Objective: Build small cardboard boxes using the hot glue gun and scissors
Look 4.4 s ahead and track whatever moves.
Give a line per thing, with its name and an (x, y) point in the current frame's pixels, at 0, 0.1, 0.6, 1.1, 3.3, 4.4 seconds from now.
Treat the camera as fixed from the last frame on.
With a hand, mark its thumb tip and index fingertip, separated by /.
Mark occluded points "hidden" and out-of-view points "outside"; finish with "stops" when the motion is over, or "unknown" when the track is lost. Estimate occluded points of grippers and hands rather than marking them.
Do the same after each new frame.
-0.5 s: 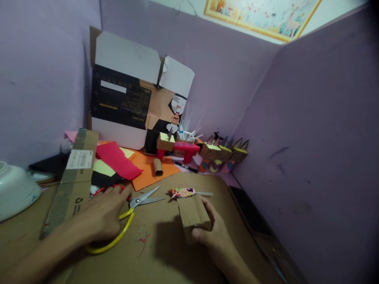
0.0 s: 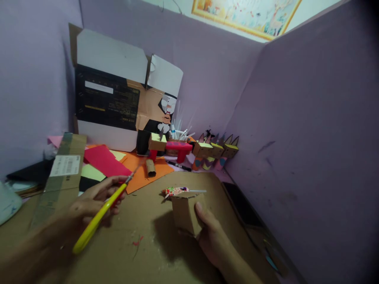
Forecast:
small brown cardboard box: (187, 215) (186, 216) (189, 211) (185, 219) (176, 226) (183, 218)
scissors with red and yellow handles: (122, 214) (123, 215) (130, 217) (137, 228) hidden (138, 223)
right hand: (195, 203)/(180, 202) (193, 206)/(181, 204) (190, 215)/(187, 198) (181, 230)/(187, 197) (185, 216)/(160, 220) (183, 221)/(183, 200)

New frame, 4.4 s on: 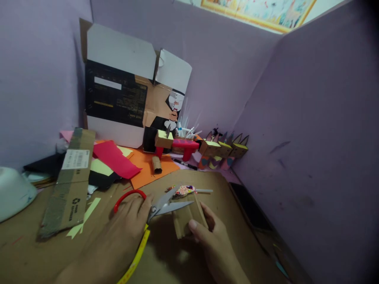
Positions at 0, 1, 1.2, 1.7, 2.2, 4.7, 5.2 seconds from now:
scissors with red and yellow handles: (144, 219) (144, 222) (144, 222) (144, 226) (135, 206) hidden (152, 215)
left hand: (130, 218)/(151, 197) (128, 221)/(149, 206) (128, 222)/(149, 208) (132, 227)/(150, 215) (129, 210)/(143, 192) unknown
right hand: (190, 220)/(189, 198) (185, 229)/(189, 203) (186, 230)/(189, 204) (187, 227)/(190, 204) (188, 223)/(191, 201) (207, 218)/(206, 200) (191, 230)/(199, 209)

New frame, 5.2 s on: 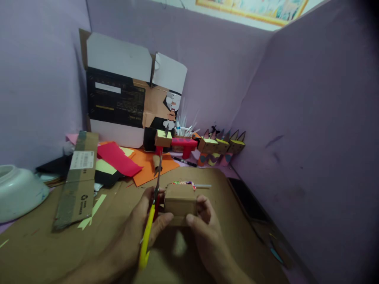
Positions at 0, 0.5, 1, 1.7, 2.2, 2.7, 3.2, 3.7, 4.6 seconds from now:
small brown cardboard box: (181, 205) (181, 205) (190, 202) (188, 209) (189, 209) (189, 208) (191, 204) (184, 214) (179, 216)
scissors with red and yellow handles: (153, 207) (148, 203) (147, 210) (149, 215) (150, 217) (149, 221) (139, 203) (140, 203) (146, 206)
left hand: (169, 211)/(163, 193) (156, 198)/(160, 192) (137, 218)/(153, 193) (132, 216)/(153, 197) (133, 218)/(152, 199) (142, 226)/(156, 218) (147, 197)/(147, 194) (154, 200)/(151, 196) (167, 224)/(169, 201)
right hand: (188, 218)/(196, 200) (183, 221)/(185, 188) (185, 215)/(196, 184) (182, 223)/(196, 188) (184, 224)/(196, 190) (185, 221)/(194, 189) (191, 215)/(196, 186) (181, 224)/(189, 200) (185, 228)/(190, 191)

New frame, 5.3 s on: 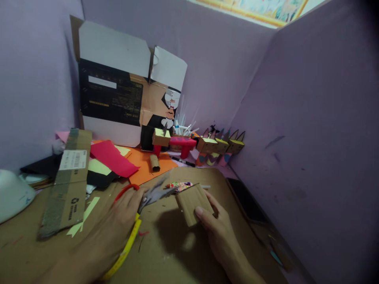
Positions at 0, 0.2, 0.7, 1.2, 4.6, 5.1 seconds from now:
small brown cardboard box: (194, 204) (194, 207) (190, 215) (190, 217) (188, 215) (186, 214)
scissors with red and yellow handles: (137, 208) (142, 215) (149, 219) (148, 221) (147, 220) (141, 214)
left hand: (132, 215)/(148, 191) (133, 226)/(151, 197) (134, 226)/(154, 199) (133, 220)/(153, 199) (139, 224)/(158, 199) unknown
right hand: (197, 207)/(197, 187) (195, 210)/(197, 188) (188, 221)/(195, 190) (188, 223)/(194, 194) (198, 202)/(188, 200) (198, 203)/(186, 197)

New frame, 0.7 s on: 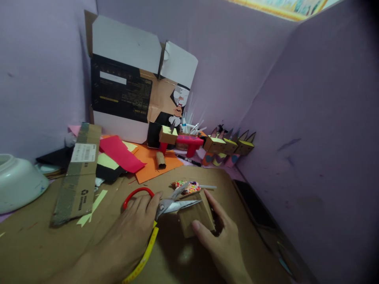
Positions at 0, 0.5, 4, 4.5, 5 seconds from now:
small brown cardboard box: (196, 215) (196, 216) (194, 214) (193, 213) (197, 203)
scissors with red and yellow handles: (154, 215) (153, 217) (153, 216) (147, 209) (142, 204)
right hand: (195, 220)/(202, 190) (195, 223)/(200, 193) (205, 202)/(195, 199) (205, 203)/(193, 196) (207, 211)/(211, 188)

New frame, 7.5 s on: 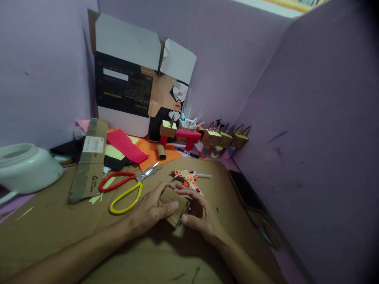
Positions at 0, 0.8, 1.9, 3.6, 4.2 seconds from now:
small brown cardboard box: (174, 207) (169, 219) (173, 201) (199, 194) (200, 188)
scissors with red and yellow handles: (134, 181) (134, 181) (134, 181) (134, 177) (154, 198)
left hand: (179, 203)/(178, 190) (179, 199)/(174, 203) (172, 183)/(170, 192) (131, 182)/(137, 173) (151, 201)/(162, 189)
right hand: (183, 220)/(180, 194) (171, 231)/(172, 209) (184, 198)/(181, 184) (206, 183)/(198, 179) (207, 179)/(203, 174)

